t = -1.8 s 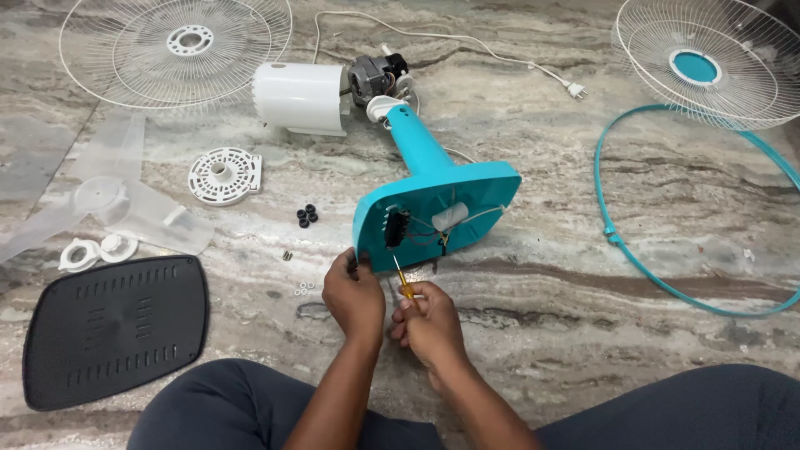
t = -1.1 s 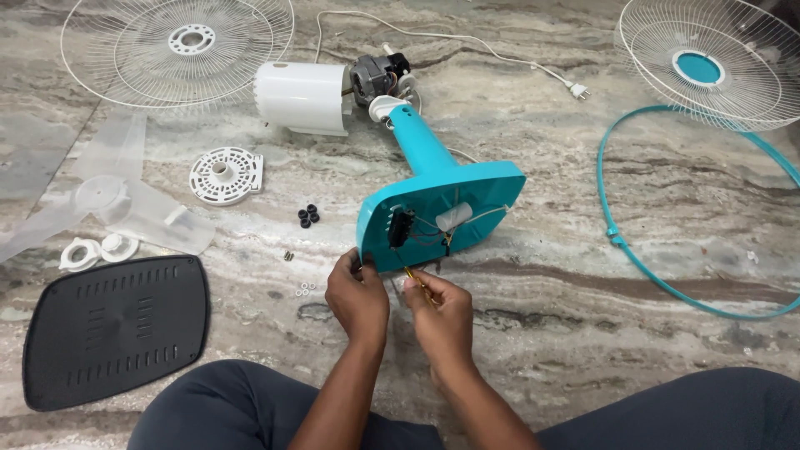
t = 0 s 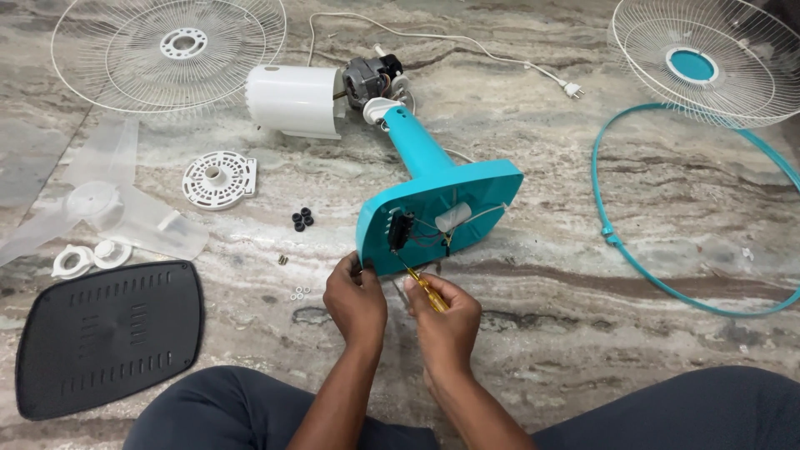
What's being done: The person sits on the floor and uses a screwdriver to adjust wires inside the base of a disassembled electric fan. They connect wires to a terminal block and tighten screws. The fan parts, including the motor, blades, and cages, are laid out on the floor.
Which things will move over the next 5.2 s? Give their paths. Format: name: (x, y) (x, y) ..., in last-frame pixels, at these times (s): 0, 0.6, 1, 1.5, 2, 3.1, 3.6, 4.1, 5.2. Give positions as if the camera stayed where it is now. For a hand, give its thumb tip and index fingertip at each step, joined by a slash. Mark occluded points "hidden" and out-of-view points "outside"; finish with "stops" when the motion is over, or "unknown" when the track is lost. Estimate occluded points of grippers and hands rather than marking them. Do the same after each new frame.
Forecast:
yellow-handled screwdriver: (425, 286) (412, 278) (427, 283) (409, 280) (411, 278) (416, 283) (418, 285) (421, 285) (411, 288)
left hand: (367, 267)/(359, 254) (366, 267)/(359, 255) (362, 268)/(355, 255) (360, 264)/(353, 255) (361, 264)/(352, 255) (361, 255)/(387, 258) (363, 254)/(382, 249) (361, 259)/(380, 243) (355, 254)/(378, 240)
right hand: (410, 284)/(414, 281) (419, 289)/(416, 272) (414, 283)/(426, 273) (417, 284)/(400, 298) (415, 292)/(419, 282) (421, 290)/(414, 280) (410, 283)/(417, 271) (414, 283)/(415, 273) (403, 292)/(406, 282)

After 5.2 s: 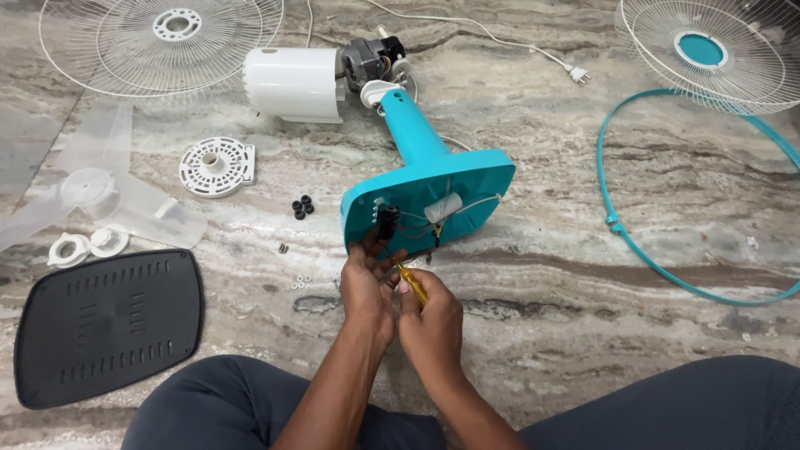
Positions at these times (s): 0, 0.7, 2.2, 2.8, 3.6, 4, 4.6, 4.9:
left hand: (353, 244)/(377, 230) (354, 243)/(380, 232) (364, 247)/(387, 232) (365, 250)/(387, 233) (399, 264)/(387, 234) (399, 264)/(387, 237) (392, 260)/(383, 239) (390, 257)/(383, 240)
right hand: (403, 282)/(405, 272) (412, 287)/(410, 272) (416, 297)/(418, 295) (412, 294)/(408, 293) (408, 294)/(402, 301) (401, 292)/(394, 306) (396, 297)/(405, 296) (410, 303)/(400, 305)

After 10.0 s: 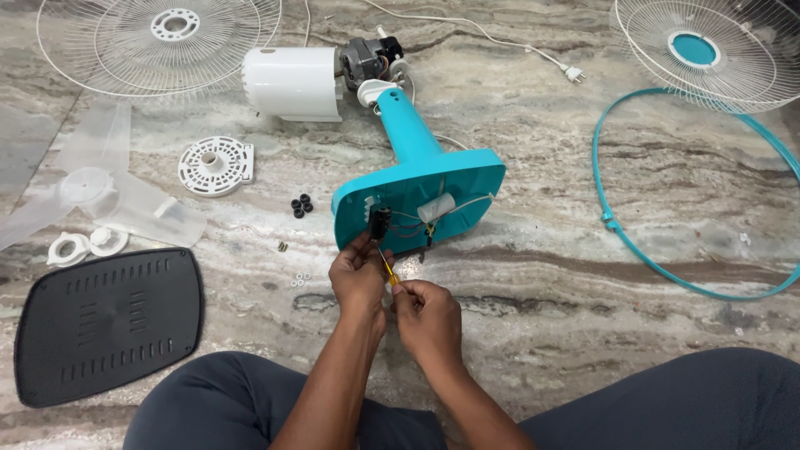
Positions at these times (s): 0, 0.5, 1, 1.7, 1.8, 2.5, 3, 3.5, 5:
right hand: (395, 289)/(394, 290) (394, 287)/(396, 289) (393, 291)/(405, 281) (397, 302)/(398, 296) (396, 303)/(397, 296) (400, 293)/(391, 291) (386, 293)/(401, 273) (390, 290)/(393, 278) (397, 293)/(401, 276)

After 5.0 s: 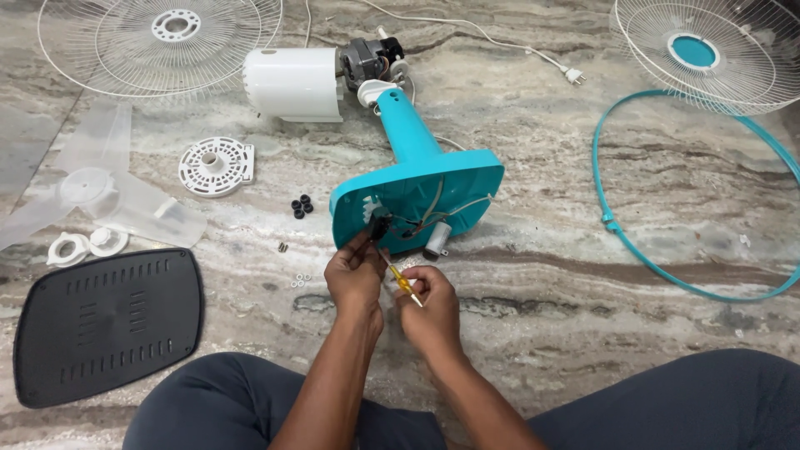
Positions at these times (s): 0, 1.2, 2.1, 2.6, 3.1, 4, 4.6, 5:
yellow-handled screwdriver: (400, 279) (417, 266) (410, 260) (411, 258) (444, 269) (532, 240) (518, 233) (474, 274)
black switch block with white buttons: (379, 225) (387, 264) (390, 259) (395, 258) (397, 261) stops
left hand: (374, 247)/(370, 232) (371, 255)/(368, 243) (371, 257)/(374, 253) (373, 258)/(381, 264) (376, 257)/(383, 263) (385, 256)/(376, 254) (386, 256)/(379, 258) (387, 274)/(376, 272)
right hand: (397, 292)/(402, 275) (392, 283)/(407, 277) (397, 279)/(404, 265) (400, 274)/(406, 268) (432, 276)/(433, 281) (514, 248)/(516, 245) (496, 245)/(493, 241) (457, 287)/(458, 286)

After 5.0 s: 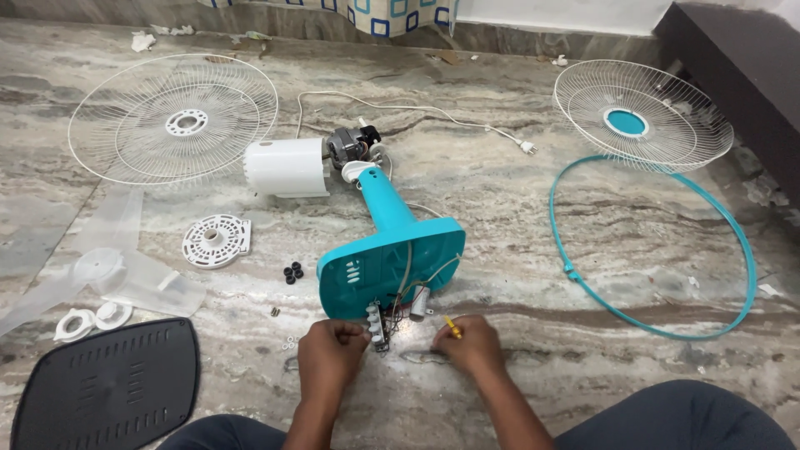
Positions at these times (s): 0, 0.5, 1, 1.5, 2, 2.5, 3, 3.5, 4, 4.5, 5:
yellow-handled screwdriver: (452, 328) (417, 339) (421, 329) (420, 331) (434, 326) (483, 309) (516, 308) (507, 296) (484, 296) (482, 291) (480, 277)
white plastic motor cover: (286, 167) (286, 167) (286, 167) (286, 167) (286, 167) (286, 167) (286, 167) (286, 167) (286, 167) (286, 164) (257, 160)
left hand: (366, 334)/(357, 332) (364, 347)/(356, 340) (381, 359)/(376, 360) (386, 357)/(384, 356) (371, 351)/(369, 352) (372, 343)/(359, 336) (367, 338)/(356, 333) (340, 306)/(332, 312) (304, 216)/(309, 212) (279, 209)/(257, 147) (255, 197)/(216, 146)
right hand: (437, 342)/(438, 341) (419, 359)/(425, 351) (396, 352)/(404, 338) (396, 356)/(402, 341) (408, 345)/(415, 333) (456, 320)/(464, 312) (485, 318)/(497, 312) (478, 299)/(483, 297) (456, 295)/(461, 294) (452, 289)/(460, 288) (453, 276)/(460, 274)

